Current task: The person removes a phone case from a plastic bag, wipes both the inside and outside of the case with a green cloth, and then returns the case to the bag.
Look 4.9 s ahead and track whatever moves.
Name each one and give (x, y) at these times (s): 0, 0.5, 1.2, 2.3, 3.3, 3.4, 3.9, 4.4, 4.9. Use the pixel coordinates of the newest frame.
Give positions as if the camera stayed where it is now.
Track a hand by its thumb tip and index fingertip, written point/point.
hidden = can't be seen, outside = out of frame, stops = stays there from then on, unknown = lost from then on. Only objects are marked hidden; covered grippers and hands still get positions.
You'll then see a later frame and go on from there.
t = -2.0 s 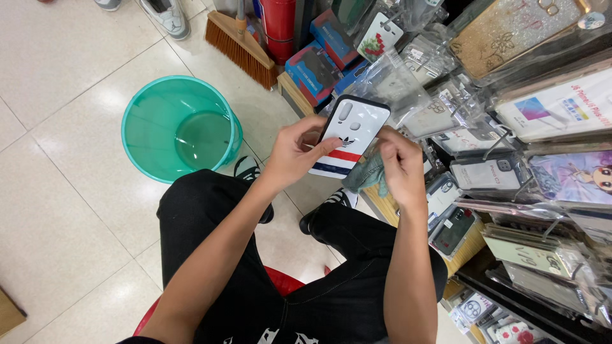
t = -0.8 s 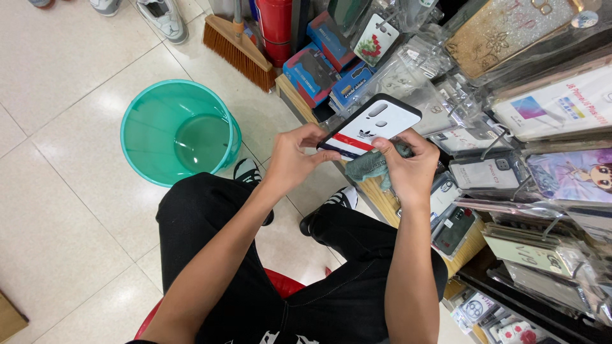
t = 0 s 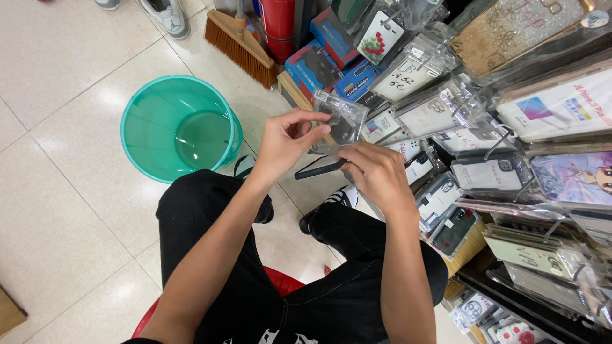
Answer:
white Adidas phone case with red and navy stripes: (323, 167) (322, 169) (332, 164) (397, 131) (412, 121) (401, 121) (366, 144) (360, 140) (353, 142)
clear plastic bag: (338, 122) (336, 122) (333, 132) (309, 147) (312, 171) (313, 184) (306, 199) (293, 194) (296, 183)
green cloth: (350, 175) hidden hidden (391, 182) (383, 177) (376, 183) (361, 188) (360, 189) (362, 184)
left hand: (329, 129)/(329, 117) (329, 132)/(326, 124) (309, 121)/(310, 121) (270, 91)/(269, 90) (308, 124)/(310, 119) (312, 127)/(314, 122) (318, 133)/(319, 128) stops
right hand: (339, 160)/(337, 158) (339, 159)/(334, 160) (344, 164)/(347, 162) (404, 141)/(406, 130) (392, 138)/(436, 106) (391, 140)/(407, 119) (359, 149)/(360, 146) (356, 155)/(362, 142) (356, 161)/(361, 156)

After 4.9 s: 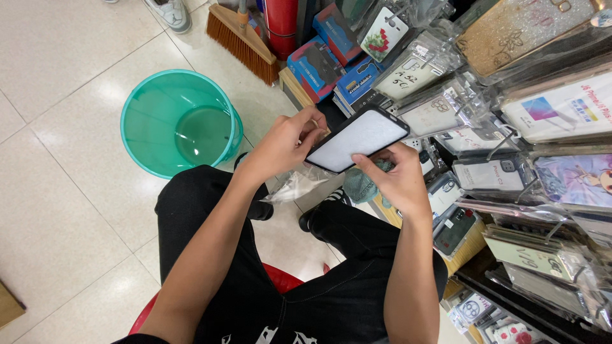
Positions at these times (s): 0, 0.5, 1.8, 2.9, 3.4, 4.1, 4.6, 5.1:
white Adidas phone case with red and navy stripes: (357, 140) (361, 144) (319, 149) (334, 168) (336, 171) (340, 164) (325, 144) (330, 167)
clear plastic bag: (298, 180) (307, 183) (319, 144) (333, 172) (335, 178) (339, 168) (324, 152) (328, 172)
green cloth: (364, 182) (365, 181) (366, 183) (364, 190) (368, 190) (366, 184) (409, 174) (347, 113)
left hand: (322, 132)/(325, 127) (327, 132)/(331, 128) (329, 115)/(327, 114) (344, 154)/(347, 141) (345, 150)/(347, 148) (344, 143)/(333, 107) (330, 126)/(326, 110) (325, 116)/(334, 114)
right hand: (359, 158)/(364, 154) (365, 148)/(370, 158) (365, 149)/(367, 119) (357, 152)/(352, 146) (357, 145)/(351, 142) (360, 150)/(359, 142) (464, 127)/(428, 127) (347, 143)/(350, 109)

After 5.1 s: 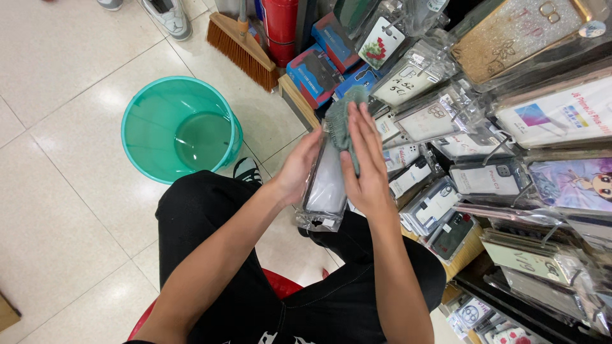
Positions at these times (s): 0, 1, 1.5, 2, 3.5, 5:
white Adidas phone case with red and navy stripes: (328, 172) (298, 129) (331, 173) (298, 134) (330, 165) (300, 143)
clear plastic bag: (326, 178) (298, 138) (329, 179) (298, 142) (332, 172) (301, 148)
green cloth: (344, 119) (340, 207) (351, 125) (298, 132) (399, 148) (311, 135)
left hand: (323, 122)/(332, 120) (261, 82)/(295, 66) (325, 124)/(347, 139) (272, 92)/(309, 94) (305, 112)/(338, 103) (256, 88)/(310, 87)
right hand: (344, 149)/(347, 116) (338, 191)/(336, 189) (361, 148)/(358, 115) (299, 183)/(281, 154) (439, 150)/(447, 112) (308, 172)/(300, 140)

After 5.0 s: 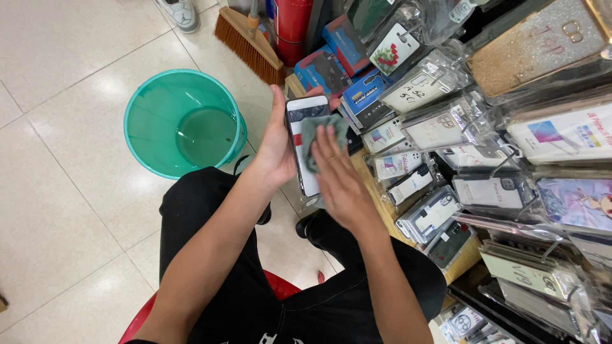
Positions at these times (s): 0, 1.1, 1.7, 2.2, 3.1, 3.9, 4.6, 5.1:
white Adidas phone case with red and navy stripes: (311, 145) (317, 176) (289, 117) (317, 120) (421, 197) (519, 310) (532, 297) (533, 297)
clear plastic bag: (312, 151) (316, 185) (294, 126) (323, 126) (429, 203) (522, 308) (539, 295) (539, 296)
green cloth: (323, 139) (333, 138) (361, 212) (371, 197) (454, 276) outside (533, 316) (524, 311)
left hand: (271, 87)/(324, 89) (303, 107)/(334, 132) (228, 83)/(271, 86) (306, 97)/(299, 85) (400, 181)/(396, 165) (526, 307)/(529, 302) (567, 291)/(556, 290) (576, 299)/(542, 283)
right hand: (317, 175)/(312, 143) (312, 169)/(311, 138) (354, 170)/(342, 177) (363, 161)/(362, 165) (450, 244)/(461, 235) (547, 327)/(558, 326) (581, 310)/(580, 307) (581, 306)/(567, 306)

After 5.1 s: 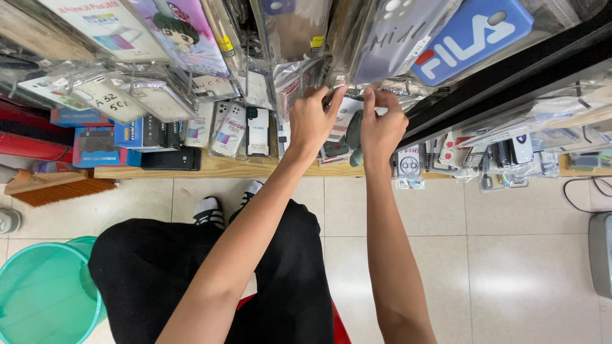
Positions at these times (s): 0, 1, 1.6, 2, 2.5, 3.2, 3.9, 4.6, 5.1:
white Adidas phone case with red and navy stripes: (342, 122) (344, 109) stops
green cloth: (356, 136) (389, 139) (362, 146) (363, 150) (362, 162) (348, 162) hidden hidden hidden
stack of bagged phone cases with a black case on top: hidden (397, 103) (385, 107) (389, 111) (396, 125) (406, 146) (395, 166) (362, 174) (360, 169)
left hand: (348, 94)/(332, 108) (389, 126)/(391, 128) (362, 134)/(349, 116) (364, 144)/(351, 114) (366, 156)/(360, 124) (341, 163)/(364, 145) (383, 187)/(379, 147) (346, 189)/(348, 157) (348, 184)/(346, 156)
right hand: (370, 89)/(371, 97) (410, 111)/(430, 100) (381, 104)/(404, 83) (387, 108)/(415, 85) (394, 127)/(414, 102) (392, 155)/(422, 131) (388, 165)/(422, 140) (394, 75)/(401, 73) (386, 93)/(395, 77)

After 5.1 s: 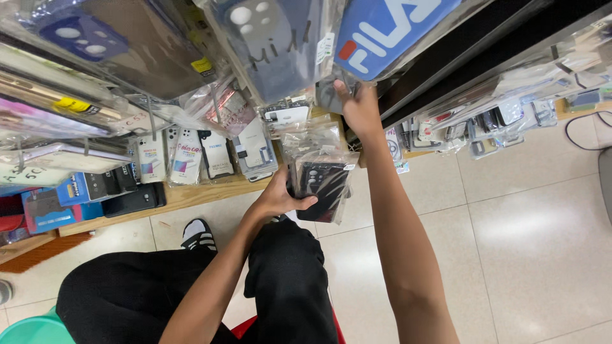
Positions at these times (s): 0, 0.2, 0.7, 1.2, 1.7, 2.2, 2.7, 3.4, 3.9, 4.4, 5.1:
green cloth: hidden hidden hidden hidden hidden hidden hidden hidden hidden (121, 297) (93, 289)
stack of bagged phone cases with a black case on top: (320, 182) (319, 181) (327, 191) (357, 203) (312, 239) (113, 333) outside (107, 288) (138, 266) (101, 282) (102, 289)
small bunch of bagged phone cases with a white Gucci case: (333, 94) (343, 94) (354, 128) (398, 158) hidden hidden hidden hidden hidden hidden hidden
left hand: (312, 200)/(305, 167) (309, 198)/(302, 165) (319, 211)/(310, 172) (337, 239)/(338, 178) (281, 337)/(212, 188) outside outside (75, 306)/(97, 303) (125, 273)/(138, 276) (123, 296)/(119, 288) (115, 299)/(110, 294)
right hand: (332, 87)/(338, 66) (339, 98)/(355, 68) (358, 151)/(369, 125) (381, 184)/(397, 153) (323, 219)/(336, 167) (146, 307)/(153, 238) (35, 339)/(15, 278) (101, 287)/(109, 257) (129, 267)/(142, 252) (97, 268)/(102, 273) (63, 276)/(72, 286)

